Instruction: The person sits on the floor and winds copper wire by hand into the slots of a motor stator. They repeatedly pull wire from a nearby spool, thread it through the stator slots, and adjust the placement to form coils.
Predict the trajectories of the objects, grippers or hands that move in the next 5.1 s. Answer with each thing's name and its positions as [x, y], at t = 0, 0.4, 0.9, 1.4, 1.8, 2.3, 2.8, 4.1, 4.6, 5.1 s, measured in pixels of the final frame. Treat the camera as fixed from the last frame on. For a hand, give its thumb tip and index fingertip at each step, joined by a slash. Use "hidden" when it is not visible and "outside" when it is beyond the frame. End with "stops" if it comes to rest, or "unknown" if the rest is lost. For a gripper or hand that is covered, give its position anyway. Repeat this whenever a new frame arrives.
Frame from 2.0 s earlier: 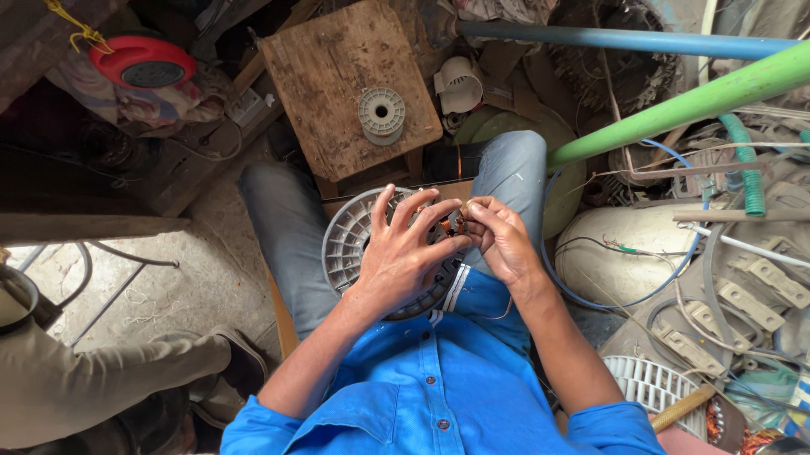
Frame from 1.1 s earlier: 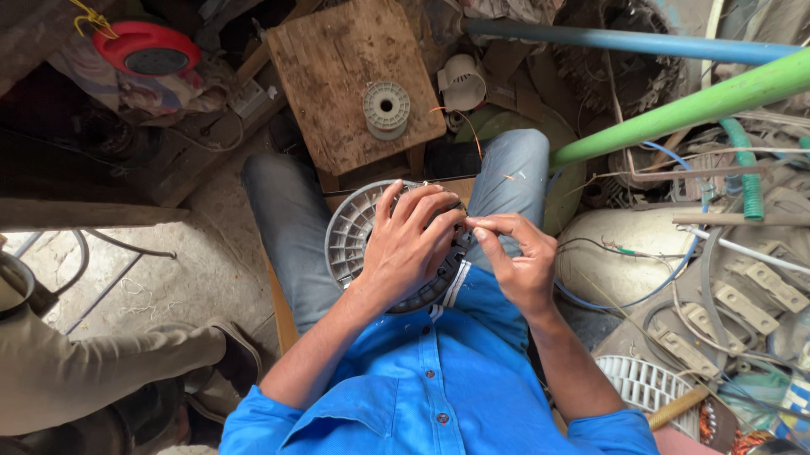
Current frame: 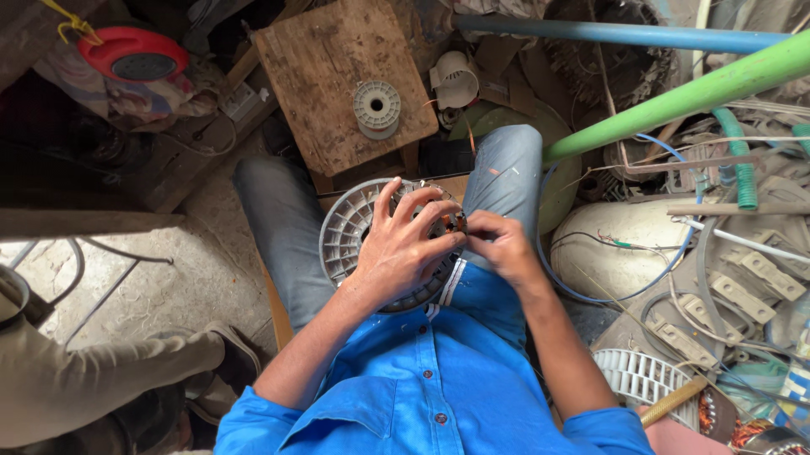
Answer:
small grey spool of copper wire: [376, 107] [376, 107] [376, 107] [376, 107] [376, 107] [376, 107] [376, 107] [376, 107] [360, 80] [347, 80]
thin copper wire strand: [472, 142] [470, 139] [469, 138] [463, 138] [463, 142] [510, 158] [523, 126] outside [472, 50] [463, 48]
left hand: [443, 253]/[459, 240] [440, 247]/[455, 230] [439, 241]/[446, 228] [443, 234]/[447, 216] [447, 239]/[459, 215] [450, 245]/[463, 233] [452, 249]/[461, 237] stops
right hand: [461, 241]/[459, 235] [463, 216]/[456, 206] [462, 204]/[459, 193] [458, 220]/[459, 213] [469, 235]/[463, 231] [518, 250]/[509, 232] [574, 181]/[568, 161] [349, 39]/[340, 36] [358, 68]/[351, 58] [353, 104]/[348, 64]

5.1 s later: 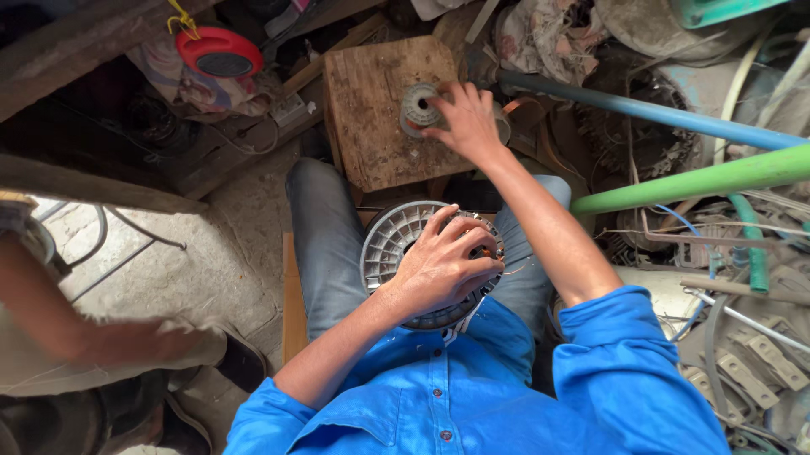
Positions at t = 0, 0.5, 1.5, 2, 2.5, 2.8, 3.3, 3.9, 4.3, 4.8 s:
small grey spool of copper wire: [421, 109] [444, 135] stops
thin copper wire strand: [525, 100] [539, 86] [591, 211] [613, 75] [628, 181] [607, 173] [565, 160] [547, 160] [499, 193] [492, 189]
left hand: [488, 279]/[498, 269] [486, 281]/[497, 270] [488, 280]/[500, 270] [491, 276]/[503, 265] [494, 274]/[505, 265] [488, 269]/[496, 254] [487, 261]/[506, 246] [478, 271]/[498, 260] [482, 264]/[496, 250] [478, 263]/[499, 245]
right hand: [415, 130]/[418, 95] [464, 62]/[461, 69] [600, 33]/[580, 37] [568, 263]/[569, 255] [606, 443]/[651, 423] [500, 275]/[507, 247] [509, 276]/[512, 267] [497, 270]/[501, 261] [503, 245]/[502, 234] [511, 247]/[511, 239]

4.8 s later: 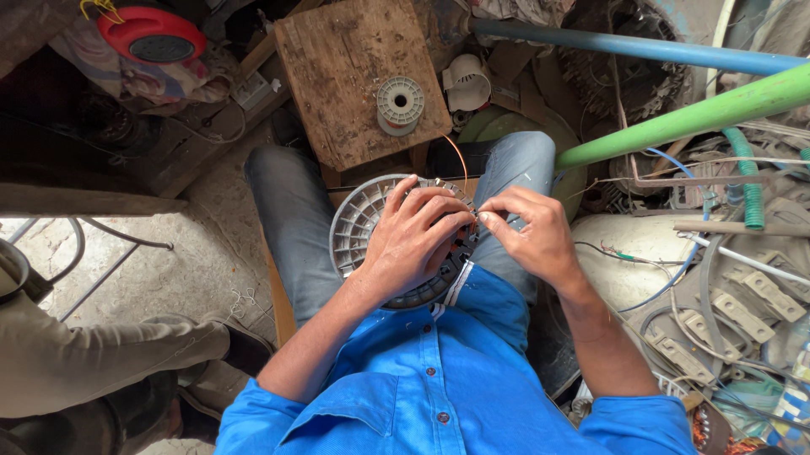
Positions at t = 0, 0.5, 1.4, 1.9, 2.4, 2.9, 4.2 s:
thin copper wire strand: [461, 155] [480, 149] [520, 128] [504, 127] [498, 134] [490, 146] [496, 131]
left hand: [452, 237]/[470, 216] [454, 243]/[477, 213] [451, 249]/[478, 233] [450, 247]/[473, 233] [450, 239]/[467, 208] [453, 240]/[477, 232] [446, 252]/[474, 244]
right hand: [487, 215]/[486, 208] [473, 243]/[466, 236] [468, 238]/[463, 228] [484, 212]/[484, 207] [483, 229]/[478, 226] [479, 257]/[483, 257] [475, 220]/[470, 218]

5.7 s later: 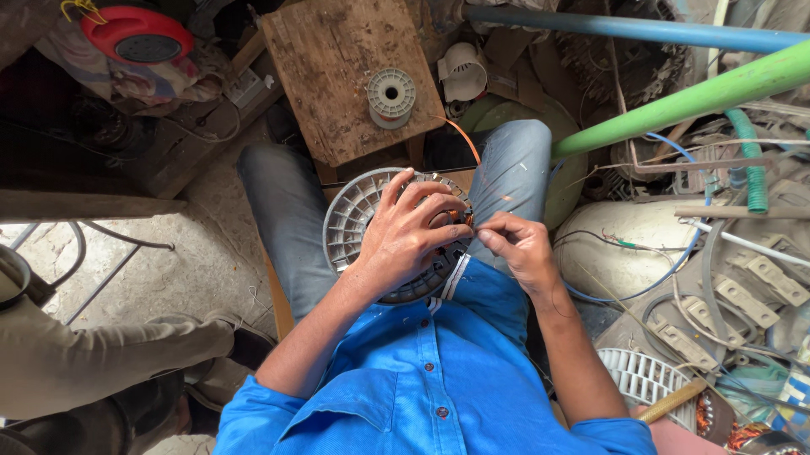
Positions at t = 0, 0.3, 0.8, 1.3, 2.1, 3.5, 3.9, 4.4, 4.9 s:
thin copper wire strand: [472, 145] [473, 154] [480, 133] [458, 160] [486, 137] [521, 114] [524, 115] [536, 105] [525, 101]
left hand: [442, 238]/[469, 231] [438, 245]/[469, 230] [442, 232]/[451, 222] [446, 243]/[470, 221] [453, 248]/[469, 231] [452, 247]/[472, 229] [455, 246]/[470, 231] [445, 242]/[467, 221] [445, 235]/[453, 218]
right hand: [482, 238]/[478, 236] [466, 226]/[464, 226] [479, 205]/[475, 212] [484, 246]/[477, 241] [466, 232]/[460, 226] [492, 247]/[487, 246] [477, 237]/[476, 238] [465, 220]/[461, 219] [478, 204]/[474, 208]

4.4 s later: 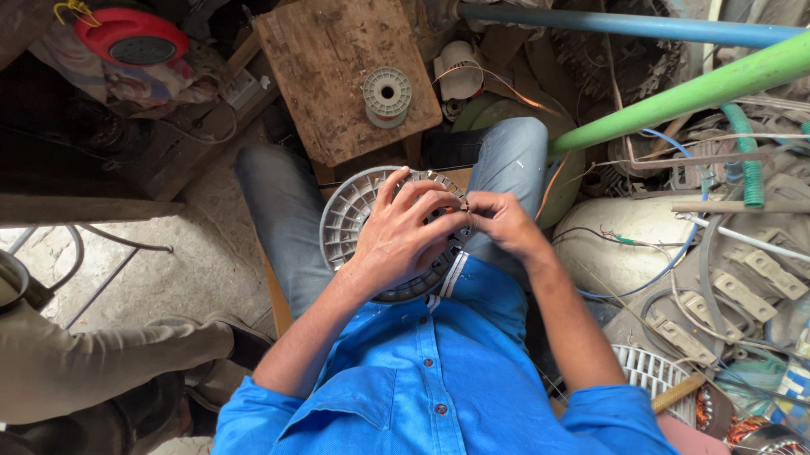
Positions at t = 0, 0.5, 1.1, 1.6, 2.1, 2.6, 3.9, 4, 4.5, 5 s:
thin copper wire strand: [532, 102] [520, 99] [493, 111] [500, 125] [469, 213] [515, 103] [515, 135] [519, 130] [518, 112] [511, 140]
right hand: [462, 219]/[458, 218] [474, 203]/[471, 207] [473, 239]/[474, 238] [482, 238]/[477, 235] [459, 229]/[455, 229] [479, 214]/[477, 210] [471, 194]/[465, 193] [476, 195]/[470, 193] [475, 208]/[477, 200] [471, 197]/[469, 192]

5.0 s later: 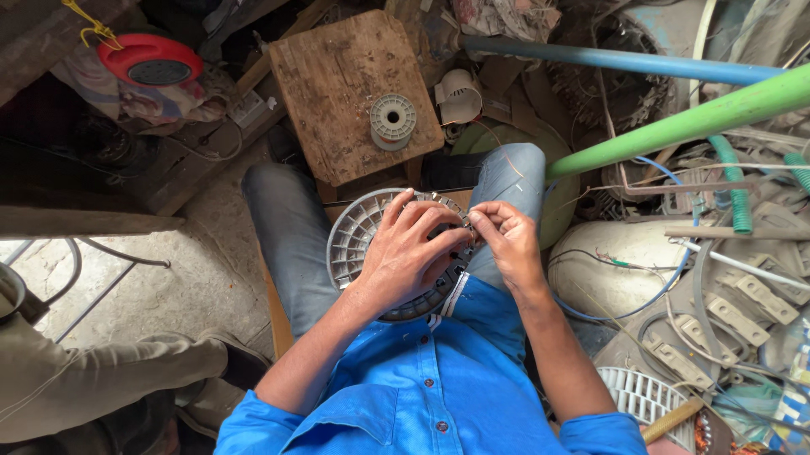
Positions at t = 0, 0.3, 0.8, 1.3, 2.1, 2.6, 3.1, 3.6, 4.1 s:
thin copper wire strand: [513, 166] [513, 161] [523, 162] [525, 161] [515, 152] [523, 157] [519, 165] [519, 146] [509, 169]
right hand: [474, 218]/[472, 214] [478, 217]/[476, 212] [477, 236]/[474, 231] [474, 216]/[469, 218] [479, 254]/[478, 242] [483, 252]/[485, 242] [480, 257]/[482, 248] [471, 226]/[468, 217] [476, 226]/[473, 225]

